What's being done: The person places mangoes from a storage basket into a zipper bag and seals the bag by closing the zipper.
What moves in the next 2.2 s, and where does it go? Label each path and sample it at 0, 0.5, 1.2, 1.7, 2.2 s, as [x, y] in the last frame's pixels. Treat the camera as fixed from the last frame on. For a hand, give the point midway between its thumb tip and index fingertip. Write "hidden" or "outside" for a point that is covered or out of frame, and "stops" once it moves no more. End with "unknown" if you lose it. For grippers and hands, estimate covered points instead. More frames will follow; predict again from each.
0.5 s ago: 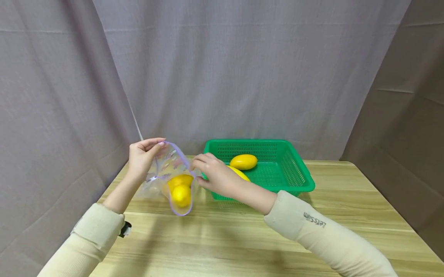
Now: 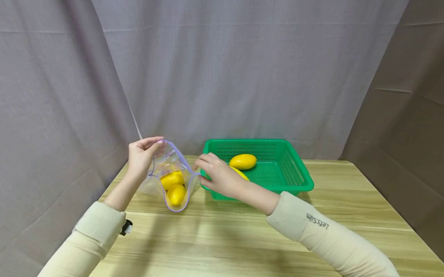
clear zipper bag with purple seal: [169, 175] [169, 174] [166, 171] [165, 169] [163, 166]
left hand: [171, 140] [170, 138] [164, 141] [160, 138] [149, 125]
right hand: [204, 174] [203, 188] [203, 179] [197, 158] [199, 139]

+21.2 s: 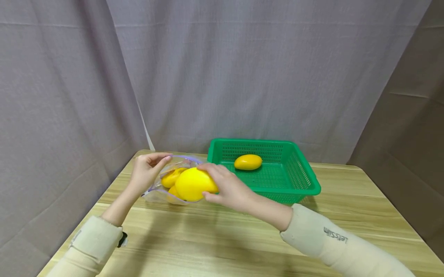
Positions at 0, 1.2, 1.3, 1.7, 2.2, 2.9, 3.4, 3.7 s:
large yellow mango: [196, 185] [185, 192] [184, 192] [182, 192] [181, 194] [188, 193] [190, 191] [189, 189]
right hand: [208, 180] [196, 193] [195, 192] [191, 192] [192, 186] [200, 178] [206, 174] [208, 181]

